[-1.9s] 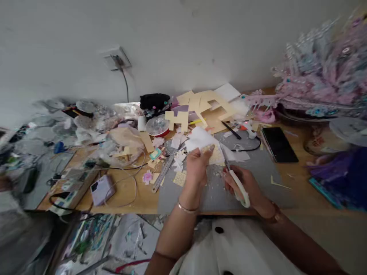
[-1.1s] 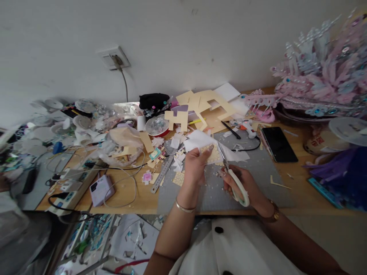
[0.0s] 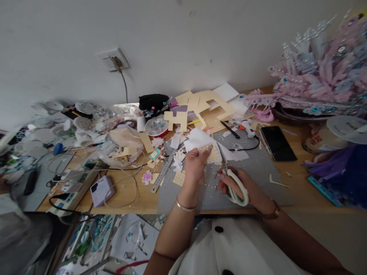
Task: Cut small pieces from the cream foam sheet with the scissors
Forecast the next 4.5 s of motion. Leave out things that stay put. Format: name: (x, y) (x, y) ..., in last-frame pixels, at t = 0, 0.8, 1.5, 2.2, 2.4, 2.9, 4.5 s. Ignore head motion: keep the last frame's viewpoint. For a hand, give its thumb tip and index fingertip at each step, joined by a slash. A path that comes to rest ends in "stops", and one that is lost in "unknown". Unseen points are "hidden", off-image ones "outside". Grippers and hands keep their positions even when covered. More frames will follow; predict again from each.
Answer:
white-handled scissors: (229, 174) (232, 175) (235, 175) (227, 172) (226, 172) (226, 170) (253, 188)
small cream patterned foam piece: (212, 154) (200, 153) (205, 155) (209, 159) (209, 158) (210, 157) (200, 161)
thin white fabric sheet: (199, 138) (196, 134) (198, 135) (200, 138) (200, 138) (201, 137) (212, 145)
left hand: (214, 147)/(212, 150) (206, 146)/(201, 149) (209, 148)/(206, 150) (213, 152)/(210, 153) (212, 152)/(210, 153) (213, 151)/(209, 155) (209, 157)/(206, 155)

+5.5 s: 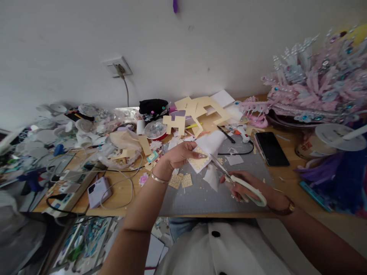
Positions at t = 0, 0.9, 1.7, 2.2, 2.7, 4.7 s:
white-handled scissors: (234, 181) (227, 170) (226, 169) (251, 153) (227, 154) (220, 152)
small cream patterned foam piece: (199, 161) (198, 156) (199, 156) (197, 159) (212, 160) (209, 163)
thin white fabric sheet: (211, 145) (209, 141) (210, 142) (209, 148) (214, 154) (211, 154)
left hand: (207, 159)/(208, 154) (204, 155)/(206, 151) (205, 156)/(208, 150) (203, 158)/(206, 150) (209, 166)/(212, 155) (213, 164)/(209, 166)
right hand: (226, 188)/(222, 186) (221, 176)/(217, 174) (219, 175)/(218, 176) (241, 158)/(239, 155) (217, 160)/(222, 151) (214, 156)/(223, 146)

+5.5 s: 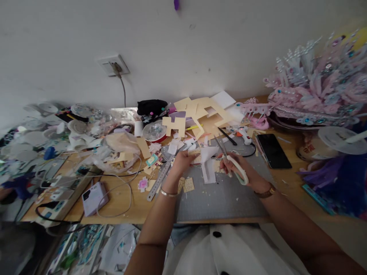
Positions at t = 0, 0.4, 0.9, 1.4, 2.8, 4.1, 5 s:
white-handled scissors: (229, 159) (218, 186) (215, 185) (214, 184) (212, 179) stops
thin white fabric sheet: (208, 160) (207, 157) (206, 154) (206, 153) (207, 150) stops
right hand: (222, 160)/(219, 158) (215, 182)/(211, 194) (210, 182)/(208, 191) (208, 182)/(208, 191) (203, 181)/(209, 187) stops

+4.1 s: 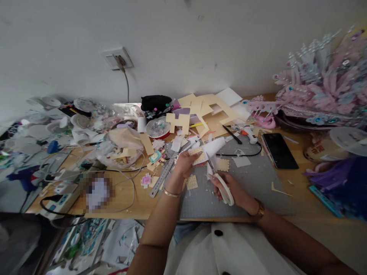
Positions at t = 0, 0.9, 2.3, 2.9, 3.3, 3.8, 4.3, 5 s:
right hand: (207, 178)/(213, 184) (208, 179)/(213, 184) (207, 179)/(213, 183) (209, 187)/(210, 184) (218, 187)/(213, 184) (216, 185)/(214, 184) (213, 184)/(212, 181) (208, 180)/(210, 180)

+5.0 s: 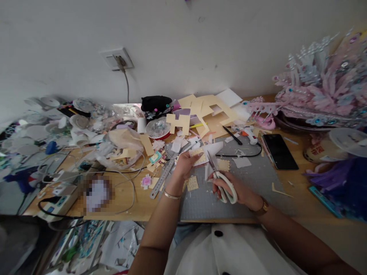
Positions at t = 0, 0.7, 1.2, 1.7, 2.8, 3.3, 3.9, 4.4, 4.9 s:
white-handled scissors: (218, 176) (217, 173) (216, 172) (216, 171) (215, 170) (215, 170) (224, 166) (233, 174) (227, 167)
thin white fabric sheet: (214, 151) (216, 152) (218, 152) (218, 152) (217, 152) (218, 152) (212, 165) stops
left hand: (205, 154)/(203, 152) (208, 156)/(207, 156) (209, 156)/(208, 158) (209, 157)/(207, 159) (208, 156)/(208, 157) (208, 156)/(208, 157) stops
right hand: (209, 181)/(211, 182) (208, 176)/(210, 178) (206, 173)/(209, 178) (207, 172)/(209, 177) (207, 172)/(209, 176) (207, 173)/(210, 177) (218, 168)/(218, 171) (231, 175)/(226, 181) (224, 171)/(228, 176)

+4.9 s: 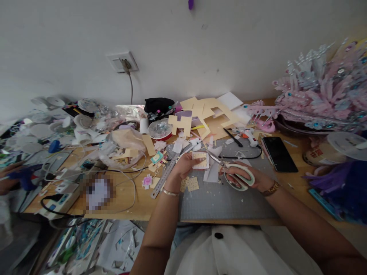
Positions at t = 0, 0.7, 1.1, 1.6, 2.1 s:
white-handled scissors: (228, 167) (228, 167) (233, 166) (233, 170) (237, 175)
small cream patterned foam piece: (201, 160) (201, 161) (200, 157) (198, 151) (203, 154)
left hand: (206, 161)/(206, 159) (207, 161)/(205, 162) (205, 157)/(204, 156) (202, 150)/(201, 149) (209, 156)/(208, 157)
right hand: (224, 171)/(228, 176) (224, 174)/(231, 179) (226, 169)/(228, 165) (239, 175)/(234, 169) (223, 150)/(222, 150)

